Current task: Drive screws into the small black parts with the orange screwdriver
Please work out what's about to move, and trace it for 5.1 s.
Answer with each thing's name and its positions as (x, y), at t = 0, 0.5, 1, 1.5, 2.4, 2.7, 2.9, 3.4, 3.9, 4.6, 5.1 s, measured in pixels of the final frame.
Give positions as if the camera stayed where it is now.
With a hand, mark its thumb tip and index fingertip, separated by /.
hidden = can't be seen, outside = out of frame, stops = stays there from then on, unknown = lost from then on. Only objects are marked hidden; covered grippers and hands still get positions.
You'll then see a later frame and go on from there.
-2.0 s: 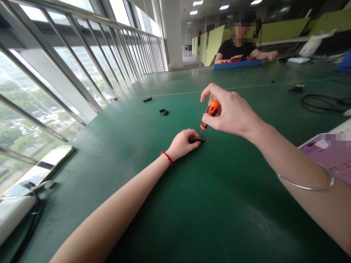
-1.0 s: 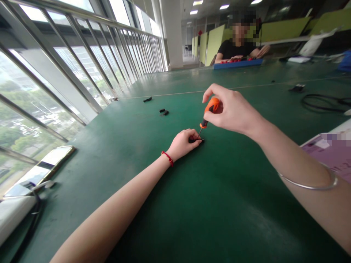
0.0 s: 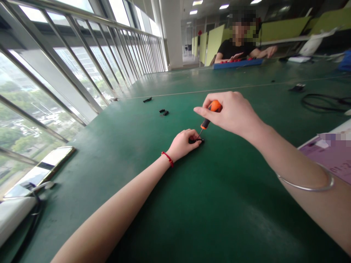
orange and black screwdriver: (209, 117) (208, 117) (222, 120) (210, 138) (211, 137) (211, 138) (212, 139) stops
small black plastic part: (196, 140) (196, 141) (196, 140) (196, 140) (200, 139) (201, 142) (202, 142) (195, 145) (90, 162) (87, 164) (91, 160)
left hand: (200, 142)/(197, 142) (200, 143)/(197, 142) (200, 142)/(199, 142) (200, 142)/(201, 141) (198, 139)/(198, 138) (201, 143)/(201, 143) (202, 143)/(201, 141) (194, 149)/(194, 149) (95, 163)/(90, 165) (86, 164)/(83, 166) (96, 161)/(94, 159)
right hand: (201, 113)/(203, 110) (198, 115)/(202, 110) (210, 125)/(209, 126) (205, 143)/(202, 140) (206, 143)/(204, 140) (205, 143)/(203, 141) (205, 144)/(204, 142) (212, 142)/(208, 139) stops

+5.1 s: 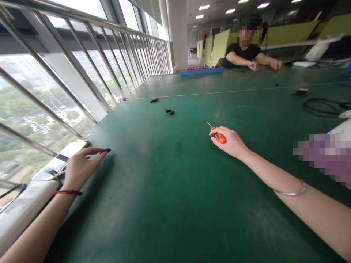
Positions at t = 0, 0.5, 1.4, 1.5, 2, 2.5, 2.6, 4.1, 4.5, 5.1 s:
orange and black screwdriver: (217, 135) (231, 140) (235, 145) (235, 143) (216, 111) (218, 114) stops
small black plastic part: (107, 150) (197, 140) (201, 139) (201, 139) (200, 138) (203, 139) stops
left hand: (110, 153)/(108, 151) (199, 142)/(200, 141) (202, 141)/(203, 141) (202, 141)/(204, 141) (203, 141)/(204, 140) (161, 162)/(160, 155) (124, 160)/(119, 157) unknown
right hand: (213, 139)/(210, 137) (225, 141)/(225, 136) (225, 142)/(228, 147) (225, 137)/(229, 144) (208, 107)/(214, 106) (210, 104)/(216, 110) (211, 103)/(216, 110) (212, 104)/(215, 111) (212, 106)/(215, 110) (211, 109)/(217, 109)

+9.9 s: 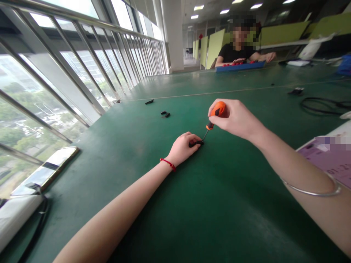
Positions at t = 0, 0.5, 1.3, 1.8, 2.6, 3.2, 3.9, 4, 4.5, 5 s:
orange and black screwdriver: (214, 118) (217, 116) (214, 117) (216, 119) (214, 117) (216, 120) (212, 117) (213, 118) (220, 126) (222, 132)
right hand: (211, 119)/(211, 117) (211, 116)/(214, 117) (210, 117)/(212, 119) (206, 111)/(213, 120) (209, 116)/(211, 113) (208, 115)/(212, 116) (204, 123)/(209, 116) (203, 120)/(211, 120) (210, 125)/(214, 120) (209, 131)/(215, 125)

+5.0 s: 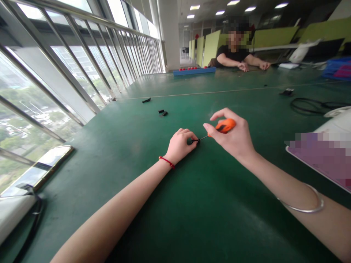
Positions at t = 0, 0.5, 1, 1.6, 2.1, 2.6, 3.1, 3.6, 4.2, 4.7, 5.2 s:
orange and black screwdriver: (219, 129) (220, 135) (225, 154) (222, 147) (225, 152) (223, 154) (224, 150) (224, 156) (223, 156) stops
right hand: (207, 128)/(213, 123) (211, 132)/(215, 126) (214, 148)/(221, 133) (216, 151)/(219, 142) (214, 152)/(220, 139) (215, 153)/(216, 146) (215, 155)/(220, 141) (214, 155)/(216, 146) (213, 155)/(217, 144) (212, 155)/(210, 155) (214, 154)/(212, 156)

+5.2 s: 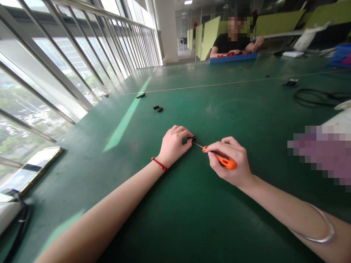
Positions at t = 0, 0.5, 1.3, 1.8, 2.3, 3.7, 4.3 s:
orange and black screwdriver: (218, 156) (223, 153) (209, 143) stops
small black plastic part: (191, 139) (190, 138) (188, 137) (190, 141) (128, 145) (76, 163) (77, 163)
left hand: (190, 139)/(193, 140) (192, 140)/(192, 138) (190, 137)/(190, 136) (190, 145)/(191, 144) (129, 151)/(128, 149) (75, 164)/(72, 163) (74, 165)/(71, 162)
right hand: (209, 154)/(208, 156) (216, 150)/(213, 153) (206, 148)/(201, 144) stops

